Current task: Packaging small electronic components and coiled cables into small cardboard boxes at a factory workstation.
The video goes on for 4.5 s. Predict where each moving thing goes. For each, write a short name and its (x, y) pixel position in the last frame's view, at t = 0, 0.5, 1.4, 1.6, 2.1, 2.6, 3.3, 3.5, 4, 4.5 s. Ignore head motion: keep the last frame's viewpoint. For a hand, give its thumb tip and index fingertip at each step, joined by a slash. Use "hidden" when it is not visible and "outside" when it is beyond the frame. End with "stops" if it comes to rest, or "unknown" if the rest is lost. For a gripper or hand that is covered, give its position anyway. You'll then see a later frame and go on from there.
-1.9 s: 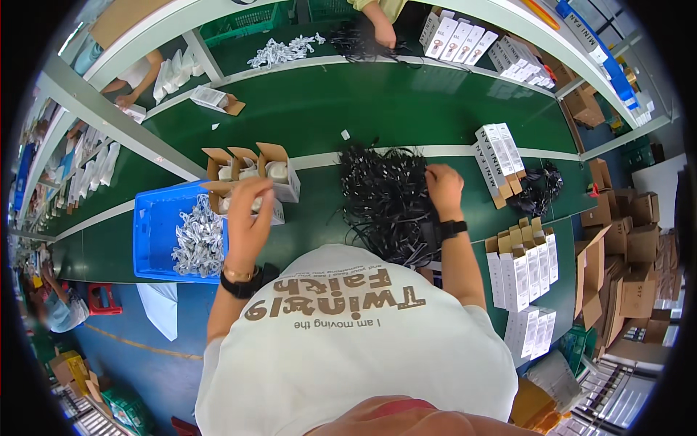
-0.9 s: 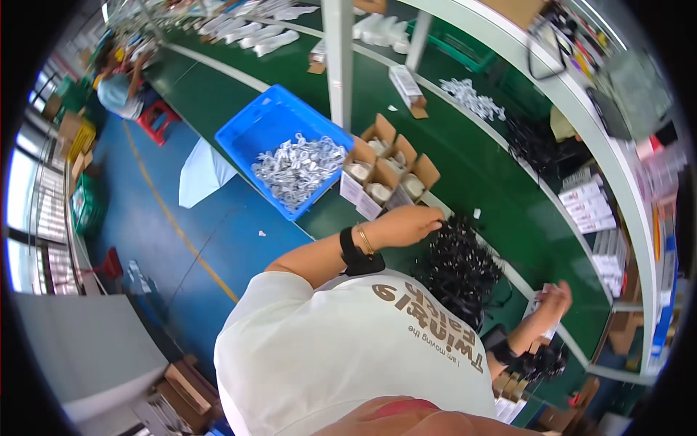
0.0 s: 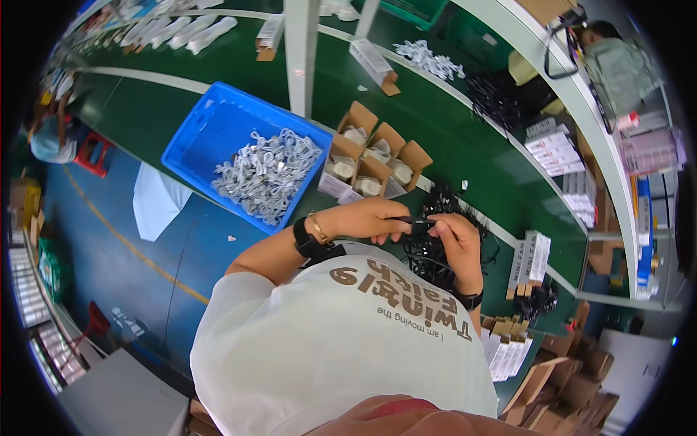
black lanyard: (417, 222) (418, 225) (409, 222) (404, 226) (427, 213) (398, 206) (412, 203) (418, 207) (360, 186) (376, 214)
coiled white cable: hidden hidden hidden hidden hidden (380, 189) (410, 195) (422, 211) (363, 182) (377, 213)
left hand: (404, 231)/(409, 232) (404, 225)/(409, 226) (390, 228)/(375, 229) (361, 234)/(352, 241) (294, 175)/(291, 176) (370, 189)/(376, 176) (409, 203)/(408, 193) (408, 206)/(407, 195) (351, 199)/(351, 182) (370, 216)/(382, 179)
right hand: (437, 225)/(432, 220) (434, 233)/(435, 228) (423, 236)/(418, 232) (446, 219)/(435, 223) (438, 220)/(431, 212) (399, 184)/(395, 174) (413, 222)/(417, 217) (424, 188)/(420, 178) (370, 194)/(367, 181) (387, 219)/(384, 212)

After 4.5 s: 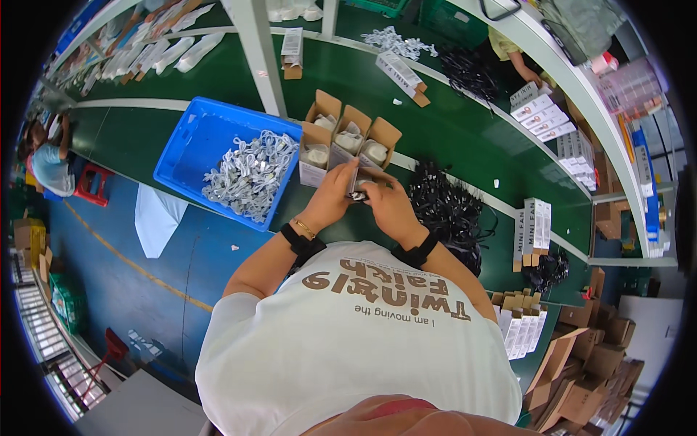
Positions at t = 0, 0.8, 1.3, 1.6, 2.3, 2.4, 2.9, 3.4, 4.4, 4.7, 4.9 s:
white mini fan box: (346, 174) (391, 194) (496, 268) (480, 316) (509, 319) stops
black lanyard: hidden hidden hidden hidden (474, 205) (460, 202) (486, 246) (426, 205) (409, 177) (384, 180) (369, 192)
coiled white cable: hidden hidden hidden hidden hidden hidden hidden hidden hidden (297, 142) (367, 162)
left hand: (354, 200)/(357, 160) (365, 198)/(368, 158) (450, 226)/(462, 200) (411, 207)/(420, 190) (434, 205)/(440, 185) (458, 206)/(466, 188) (446, 224)/(448, 243) (426, 203)/(427, 193) (250, 167)/(244, 163) (290, 152)/(288, 132) (350, 164)/(355, 147)
right hand: (370, 200)/(365, 193) (382, 216)/(388, 196) (487, 276)/(518, 269) (479, 317)/(497, 308) (478, 209)/(478, 198) (472, 199)/(470, 188) (581, 248)/(571, 197) (427, 216)/(425, 188) (415, 180)/(412, 175) (377, 166)/(376, 160) (367, 164)/(364, 158)

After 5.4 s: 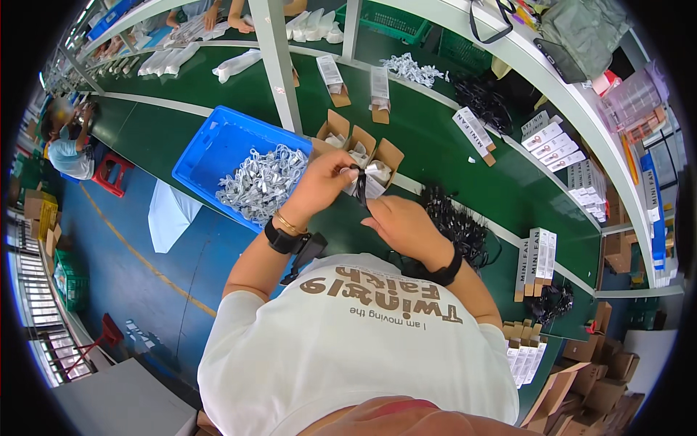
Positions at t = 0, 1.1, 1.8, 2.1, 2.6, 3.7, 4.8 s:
white mini fan box: (327, 156) (330, 177) (357, 200) (361, 201) (397, 215) (534, 294) (534, 348)
black lanyard: (360, 186) (322, 194) (344, 204) hidden hidden hidden hidden
coiled white cable: (365, 171) (323, 193) (344, 207) hidden hidden hidden hidden
left hand: (359, 184)/(358, 177) (329, 198)/(328, 164) (343, 218)/(352, 189) (347, 218)/(356, 188) (374, 217)/(384, 189) (461, 248)/(480, 222) (413, 230)/(425, 213)
right hand: (379, 210)/(373, 200) (334, 197)/(334, 194) (356, 212)/(355, 210) (360, 209)/(359, 207) (389, 232)/(391, 214) (499, 283)/(518, 291) (479, 268)/(482, 269)

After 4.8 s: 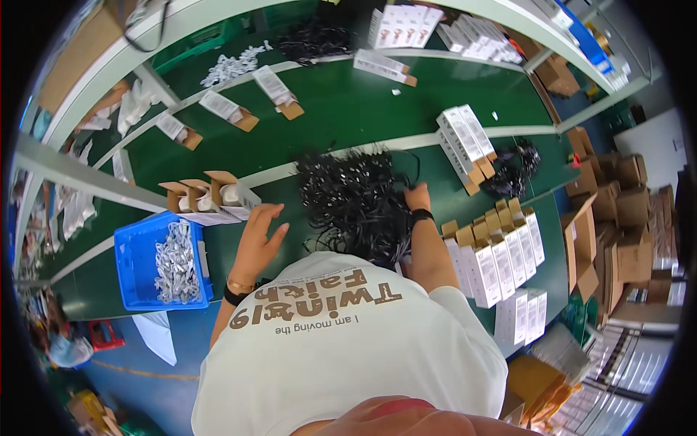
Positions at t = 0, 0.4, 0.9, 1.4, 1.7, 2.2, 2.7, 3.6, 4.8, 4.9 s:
white mini fan box: (233, 193) (233, 193) (233, 193) (233, 193) (233, 193) (233, 193) (233, 193) (233, 193) (264, 205) (268, 207)
black lanyard: (411, 185) (395, 163) (323, 134) (207, 227) (173, 221) (219, 224) (229, 222) (242, 237) (279, 208) (280, 211)
coiled white cable: hidden hidden hidden hidden hidden hidden (182, 238) (238, 237) (275, 206) (275, 210)
left hand: (286, 226)/(283, 204) (261, 220)/(254, 196) (284, 162)/(302, 149) (173, 206)/(179, 190) (150, 252)/(148, 248) (198, 237)/(197, 238) (186, 242)/(182, 238) (238, 233)/(232, 229) (276, 220)/(261, 188) (280, 225)/(265, 192)
right hand: (410, 187)/(415, 185) (409, 139)/(408, 142) (387, 115)/(378, 112) (217, 248)/(206, 241) (192, 200)/(193, 203) (223, 227)/(222, 224) (226, 220)/(226, 218) (251, 235)/(249, 230) (277, 221)/(271, 211) (282, 217)/(277, 208)

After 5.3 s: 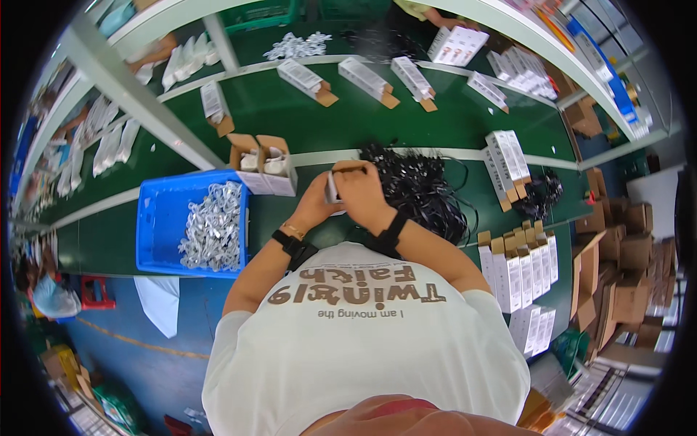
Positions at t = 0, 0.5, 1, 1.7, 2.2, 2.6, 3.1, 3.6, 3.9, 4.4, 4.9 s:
white mini fan box: (343, 185) (367, 160) (494, 255) (549, 249) (553, 255) stops
black lanyard: hidden hidden (365, 232) (360, 225) (419, 180) (422, 117) (382, 154) (295, 177) (323, 177) (331, 200) (305, 195)
coiled white cable: hidden hidden hidden hidden hidden hidden hidden hidden hidden (232, 186) (297, 184)
left hand: (344, 207)/(335, 174) (365, 187)/(357, 158) (356, 240)/(363, 236) (361, 223)/(360, 221) (419, 183)/(419, 179) (390, 129)/(398, 122) (369, 114)/(383, 111) (248, 195)/(253, 194) (232, 190)/(230, 193) (231, 191)/(232, 182) (291, 184)/(288, 176)
right hand: (342, 191)/(340, 184) (366, 198)/(395, 158) (481, 273)/(511, 255) (546, 252)/(560, 238) (430, 191)/(426, 175) (441, 136)/(424, 136) (362, 163)/(352, 155) (332, 145)/(321, 157) (333, 175)/(320, 175) (327, 191)/(318, 182) (314, 196)/(308, 188)

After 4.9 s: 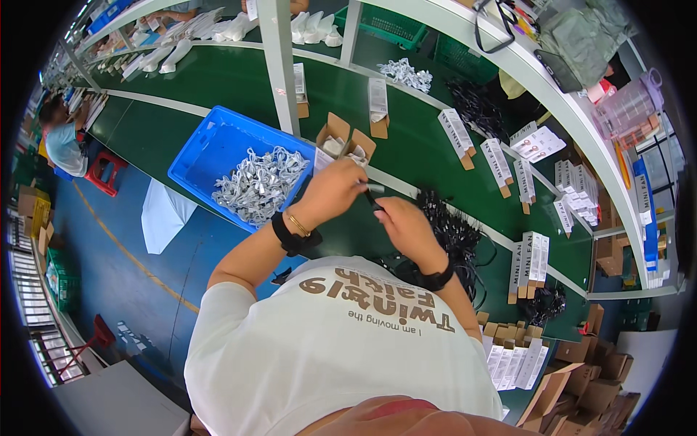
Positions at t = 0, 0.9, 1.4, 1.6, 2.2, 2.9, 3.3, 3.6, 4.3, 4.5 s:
white mini fan box: (358, 150) (358, 150) (358, 150) (358, 150) (384, 191) (391, 208) (418, 200) (516, 250) (531, 354) (531, 354)
black lanyard: (372, 199) (378, 177) (350, 157) (349, 163) (381, 199) hidden hidden hidden hidden hidden
coiled white cable: (370, 187) (378, 173) (356, 158) (352, 161) (385, 198) hidden hidden hidden hidden hidden
left hand: (365, 184)/(366, 176) (373, 176)/(369, 169) (345, 166)/(351, 161) (345, 174)/(344, 158) (369, 205)/(381, 176) (380, 227)/(383, 196) (402, 212)/(405, 187) (465, 254)/(476, 236) (398, 250)/(407, 242) (394, 242)/(401, 233)
right hand: (380, 205)/(378, 196) (382, 193)/(382, 185) (351, 167)/(347, 147) (355, 167)/(355, 151) (380, 208)/(380, 194) (391, 216)/(393, 214) (413, 223)/(427, 203) (491, 271)/(528, 266) (490, 294)/(497, 284) (459, 268)/(462, 261)

